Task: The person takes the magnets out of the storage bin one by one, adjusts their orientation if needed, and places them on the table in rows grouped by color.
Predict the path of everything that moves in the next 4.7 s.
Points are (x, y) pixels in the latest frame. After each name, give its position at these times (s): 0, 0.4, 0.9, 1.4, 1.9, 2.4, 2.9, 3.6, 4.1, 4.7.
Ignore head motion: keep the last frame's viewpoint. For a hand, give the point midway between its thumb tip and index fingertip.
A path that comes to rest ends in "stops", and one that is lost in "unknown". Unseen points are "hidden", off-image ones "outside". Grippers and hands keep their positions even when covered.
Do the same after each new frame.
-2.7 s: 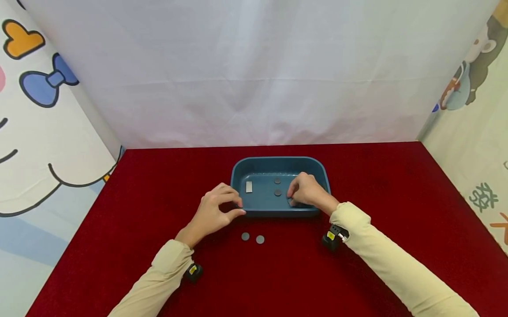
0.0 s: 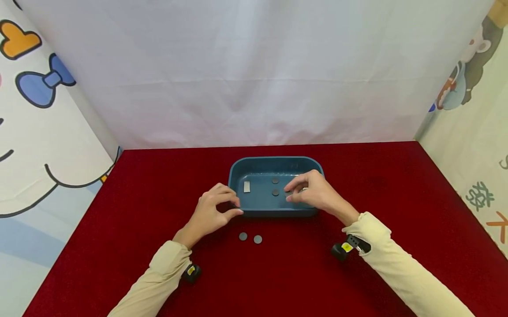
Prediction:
round dark gray magnet: (288, 194) (286, 197) (285, 202) (284, 209) (282, 213) (282, 219) (281, 222) (279, 228) (278, 232) (275, 238)
right hand: (281, 193) (280, 196) (278, 201) (278, 208) (276, 213) (276, 218) (275, 220) (273, 227) (272, 230) (270, 235)

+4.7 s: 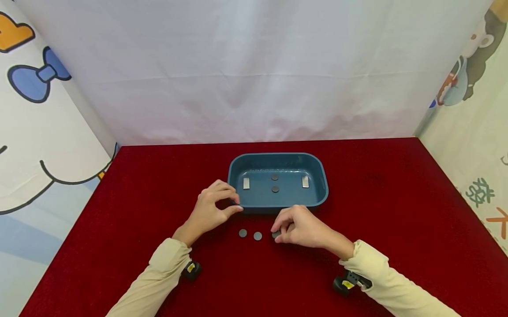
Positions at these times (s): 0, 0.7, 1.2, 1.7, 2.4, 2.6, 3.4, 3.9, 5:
right hand: (270, 232) (268, 234) (269, 233) (273, 224) (279, 198) (278, 194) (278, 185) (273, 184) (268, 187)

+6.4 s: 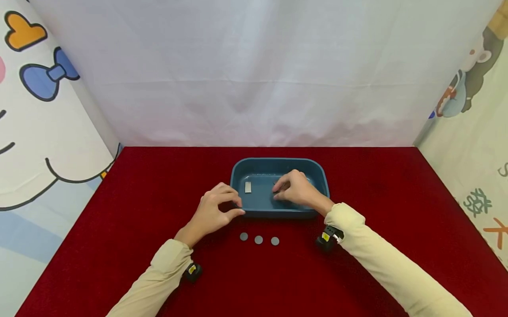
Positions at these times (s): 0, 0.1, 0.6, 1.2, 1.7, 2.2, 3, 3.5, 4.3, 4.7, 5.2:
round dark gray magnet: (276, 194) (277, 193) (281, 194) (283, 197) (286, 199) (290, 204) (295, 218) (294, 229) (289, 240) stops
right hand: (270, 193) (271, 193) (275, 194) (277, 196) (279, 199) (283, 204) (289, 217) (287, 227) (282, 237) stops

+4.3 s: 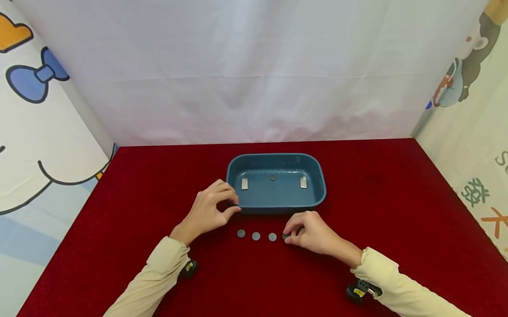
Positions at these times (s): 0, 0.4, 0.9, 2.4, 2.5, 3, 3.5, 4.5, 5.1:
right hand: (280, 234) (278, 235) (280, 232) (274, 195) (274, 193) (273, 186) (273, 181) (269, 177) (268, 177)

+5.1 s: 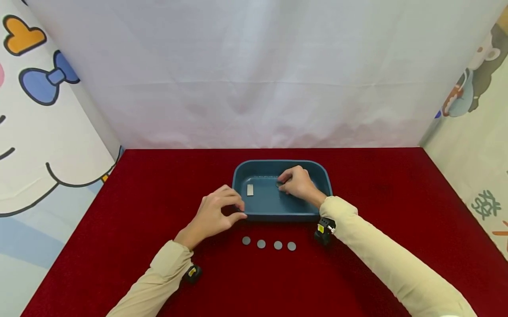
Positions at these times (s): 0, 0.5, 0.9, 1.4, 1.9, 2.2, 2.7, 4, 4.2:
round dark gray magnet: (279, 184) (280, 185) (279, 187) (280, 189) (284, 186) (288, 186) (293, 185) (304, 192) (305, 193)
right hand: (274, 183) (272, 183) (273, 185) (273, 186) (278, 183) (282, 183) (286, 182) (298, 187) (299, 188)

